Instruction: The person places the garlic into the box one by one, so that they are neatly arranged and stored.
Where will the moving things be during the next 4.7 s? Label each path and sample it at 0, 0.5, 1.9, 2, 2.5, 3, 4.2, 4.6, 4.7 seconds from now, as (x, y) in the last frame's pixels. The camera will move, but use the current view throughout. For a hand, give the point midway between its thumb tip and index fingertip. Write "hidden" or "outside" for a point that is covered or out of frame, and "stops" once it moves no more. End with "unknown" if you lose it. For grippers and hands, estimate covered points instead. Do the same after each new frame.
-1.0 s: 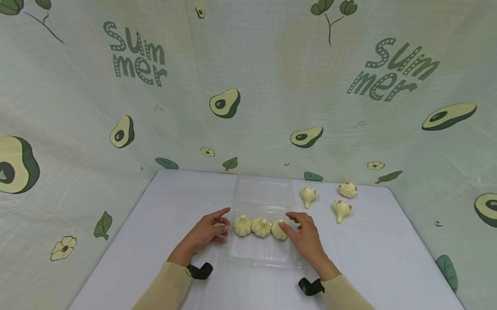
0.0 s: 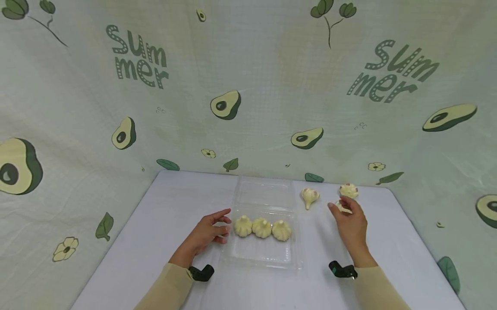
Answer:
white garlic bulb: (342, 207) (342, 207) (338, 208) (337, 207) (335, 206) (334, 205) (327, 204) (320, 205) (319, 205)
right hand: (339, 202) (352, 205) (343, 208) (342, 207) (341, 208) (340, 204) (332, 204) stops

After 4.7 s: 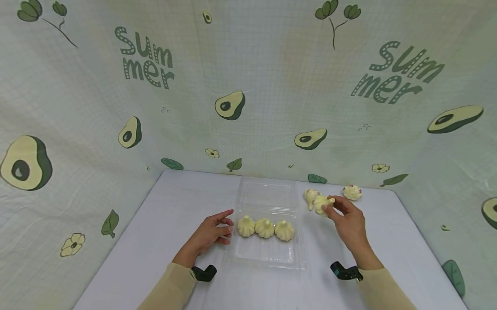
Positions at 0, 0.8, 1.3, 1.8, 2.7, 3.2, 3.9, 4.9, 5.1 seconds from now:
white garlic bulb: (322, 205) (307, 209) (294, 214) (279, 221) (254, 238) (247, 244) (246, 247) stops
right hand: (331, 204) (315, 204) (301, 210) (284, 218) (257, 235) (249, 241) (246, 246) stops

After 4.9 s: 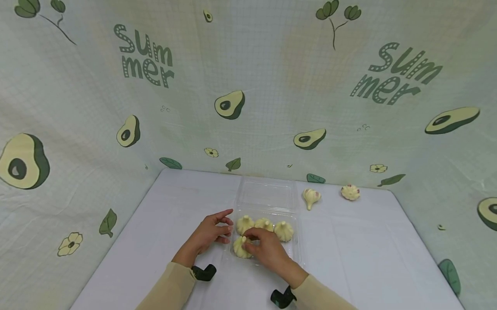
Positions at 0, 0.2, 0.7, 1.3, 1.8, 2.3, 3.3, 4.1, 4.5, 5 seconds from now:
right hand: (243, 246) (243, 245) (246, 241) (286, 205) (318, 189) (315, 194) (314, 198) (314, 195) (314, 193) (309, 192)

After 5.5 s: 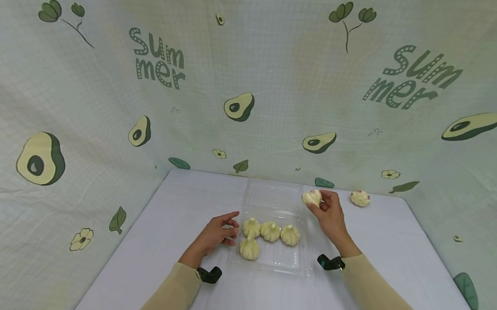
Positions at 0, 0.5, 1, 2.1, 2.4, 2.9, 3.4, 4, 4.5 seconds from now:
white garlic bulb: (312, 199) (312, 200) (308, 203) (304, 209) (303, 211) (298, 216) (289, 225) (280, 236) (275, 245)
right hand: (318, 198) (315, 198) (311, 203) (311, 206) (311, 206) (306, 211) (294, 220) (284, 231) (278, 241)

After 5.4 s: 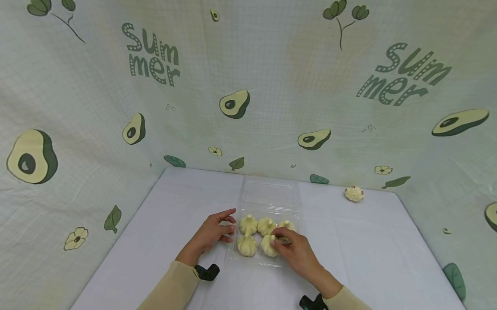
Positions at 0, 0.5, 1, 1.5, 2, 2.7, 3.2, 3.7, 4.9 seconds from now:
right hand: (272, 244) (271, 246) (270, 248) (270, 247) (273, 241) (335, 195) (360, 188) (361, 194) (356, 197)

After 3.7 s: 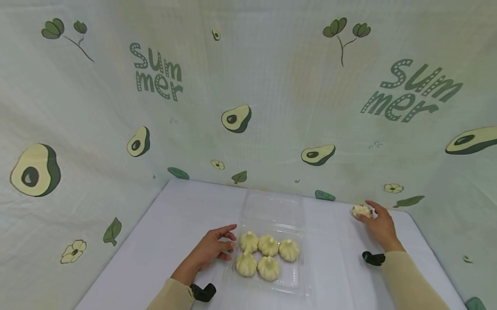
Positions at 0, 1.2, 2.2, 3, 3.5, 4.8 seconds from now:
white garlic bulb: (362, 212) (358, 214) (352, 216) (350, 218) (344, 221) (330, 234)
right hand: (370, 211) (363, 215) (355, 215) (355, 215) (348, 220) (333, 231)

